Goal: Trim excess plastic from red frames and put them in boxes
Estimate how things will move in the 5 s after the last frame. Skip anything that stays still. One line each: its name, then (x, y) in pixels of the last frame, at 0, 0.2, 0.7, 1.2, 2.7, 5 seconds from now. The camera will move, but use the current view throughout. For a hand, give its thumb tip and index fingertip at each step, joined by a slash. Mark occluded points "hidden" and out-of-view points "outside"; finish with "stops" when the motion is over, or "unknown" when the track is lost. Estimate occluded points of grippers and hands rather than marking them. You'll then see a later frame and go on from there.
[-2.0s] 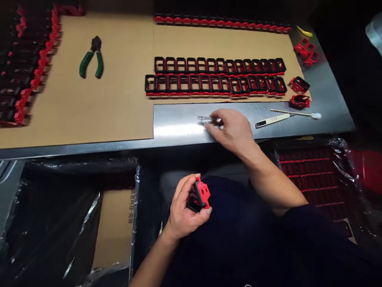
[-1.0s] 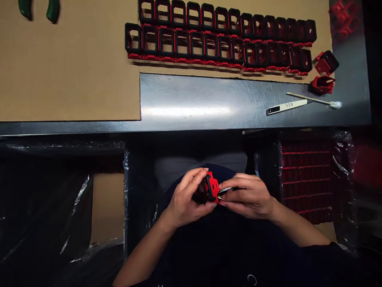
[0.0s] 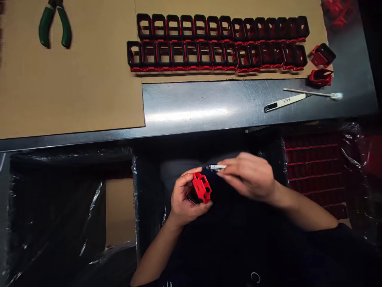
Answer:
metal nail clipper: (216, 167) (206, 114) (198, 93) stops
red and black plastic frame: (201, 187) (198, 188) (199, 187) (207, 188) (207, 183) (358, 212)
left hand: (213, 205)/(196, 176) (211, 205)/(189, 181) (211, 198)/(190, 180) (216, 197)/(200, 175) (215, 194)/(201, 169) unknown
right hand: (222, 174)/(218, 173) (208, 121)/(211, 117) (213, 150)/(211, 149) (211, 190)/(203, 183) (214, 185)/(205, 179) (347, 206)/(353, 207)

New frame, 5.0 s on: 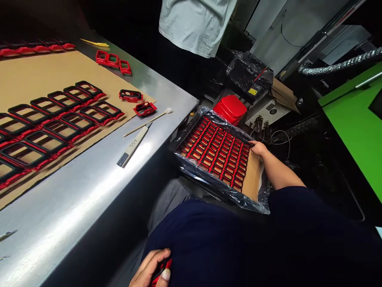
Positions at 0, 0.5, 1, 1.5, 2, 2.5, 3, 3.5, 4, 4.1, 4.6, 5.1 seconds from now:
red and black plastic frame: (251, 144) (248, 146) (242, 142) hidden hidden hidden hidden hidden hidden hidden hidden hidden
red and black plastic frame: hidden hidden (137, 267) outside outside outside outside outside outside outside outside outside
right hand: (246, 146)/(247, 143) (245, 147)/(247, 145) (241, 141)/(241, 139) outside outside outside outside outside outside outside outside outside

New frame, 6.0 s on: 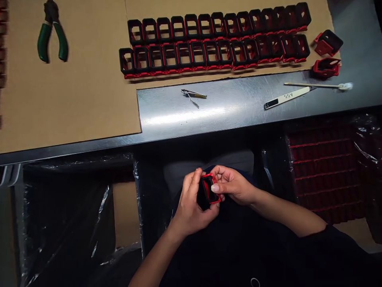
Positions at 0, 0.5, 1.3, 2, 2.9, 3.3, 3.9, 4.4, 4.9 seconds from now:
metal nail clipper: (193, 95) (193, 95) (193, 95) (193, 95) (193, 95) (195, 96) (228, 195) (225, 197) (224, 195)
red and black plastic frame: (211, 189) (210, 189) (210, 180) (209, 183) (199, 185) (186, 191) (210, 194) (209, 195) (208, 191)
left hand: (213, 198)/(203, 167) (214, 200)/(205, 170) (208, 197)/(204, 175) (215, 197)/(212, 195) (208, 208)/(191, 168) (189, 217)/(182, 172) (219, 208)/(205, 174) (219, 214)/(202, 176) (217, 210)/(202, 173)
right hand: (210, 188)/(211, 180) (213, 178)/(214, 182) (216, 181)/(219, 181) (211, 174)/(213, 180) (221, 143)/(212, 137) (190, 103)/(200, 94) (233, 197)/(225, 191) (224, 208)/(223, 206) (224, 206)/(222, 205)

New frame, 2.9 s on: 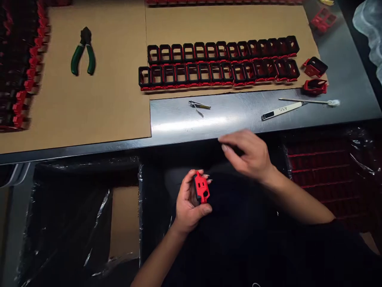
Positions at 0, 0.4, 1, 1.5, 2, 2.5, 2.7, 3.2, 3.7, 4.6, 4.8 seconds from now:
metal nail clipper: (199, 106) (200, 107) (228, 198) (225, 199) (224, 198) (225, 197) (225, 198) (213, 190) (202, 116) stops
red and black plastic frame: (201, 187) (190, 193) (212, 197) (211, 197) (210, 194) (211, 193) (211, 193) (201, 193) (192, 198) (201, 195) (202, 193)
left hand: (209, 210)/(194, 172) (192, 216)/(186, 174) (220, 212)/(207, 177) (220, 217)/(205, 179) (218, 214)/(205, 177) (220, 213)/(205, 177) (219, 214)/(206, 177) (212, 209)/(195, 177) (208, 213)/(182, 188) (214, 211)/(191, 181) (214, 212)/(191, 176)
right hand: (223, 149)/(215, 143) (196, 113)/(205, 105) (233, 200)/(226, 194) (225, 211)/(224, 209) (225, 209)/(222, 208) (226, 208)/(223, 207) (226, 209)/(222, 207) (219, 195)/(214, 197) (210, 133)/(208, 129) (214, 173)/(210, 183) (214, 186)/(207, 193)

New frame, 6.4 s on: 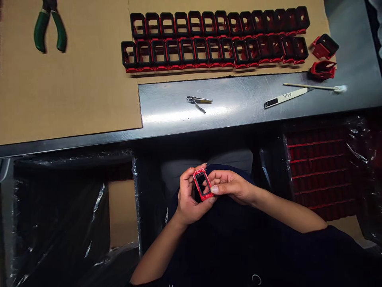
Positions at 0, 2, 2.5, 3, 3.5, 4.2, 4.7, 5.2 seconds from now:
red and black plastic frame: (203, 184) (343, 217) hidden hidden hidden hidden hidden hidden
red and black plastic frame: (324, 46) (324, 46) (324, 46) (322, 50) (229, 146) (225, 184) (220, 181) (220, 178)
red and black plastic frame: (322, 70) (322, 70) (322, 70) (316, 69) (217, 166) (205, 188) (204, 195) (203, 192)
left hand: (215, 200)/(195, 170) (226, 157)/(220, 149) (208, 171)/(201, 160) (216, 171)/(211, 160) (216, 174)/(210, 151) (218, 192)/(213, 176) (218, 193)/(215, 186) (216, 190)/(217, 186)
right hand: (210, 191)/(205, 186) (340, 221)/(331, 216) (325, 71)/(324, 52) (315, 73)/(318, 67) (230, 163)/(237, 158) (226, 194)/(232, 189) (220, 177)/(214, 168) (219, 172)/(214, 166)

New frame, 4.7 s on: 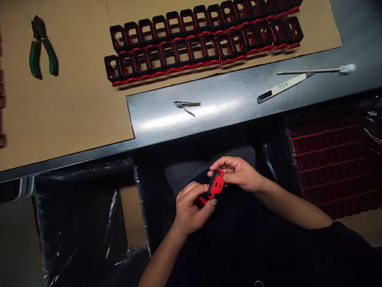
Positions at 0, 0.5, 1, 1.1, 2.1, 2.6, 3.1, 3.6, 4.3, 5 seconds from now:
red and black plastic frame: (215, 184) (216, 181) (209, 181) (209, 182) (206, 186) (208, 183) (211, 177) (206, 181) (201, 184) (209, 184)
red and black plastic frame: (202, 199) (202, 195) (198, 197) (198, 197) (198, 201) (199, 197) (198, 193) (197, 196) (193, 196) (200, 199)
left hand: (215, 196)/(212, 189) (214, 194)/(215, 188) (209, 193)/(209, 197) (209, 194)/(208, 198) (209, 197)/(202, 207) (207, 195)/(203, 202) (208, 192)/(211, 178) (216, 204)/(208, 177) (212, 196)/(194, 176) (212, 194)/(205, 174)
right hand: (216, 180)/(210, 171) (216, 175)/(210, 169) (216, 175)/(212, 176) (215, 175)/(211, 176) (210, 178)/(210, 181) (211, 171)/(216, 186) (214, 181)/(217, 185) (212, 199)/(209, 198) (213, 198)/(206, 199) (207, 195)/(215, 192)

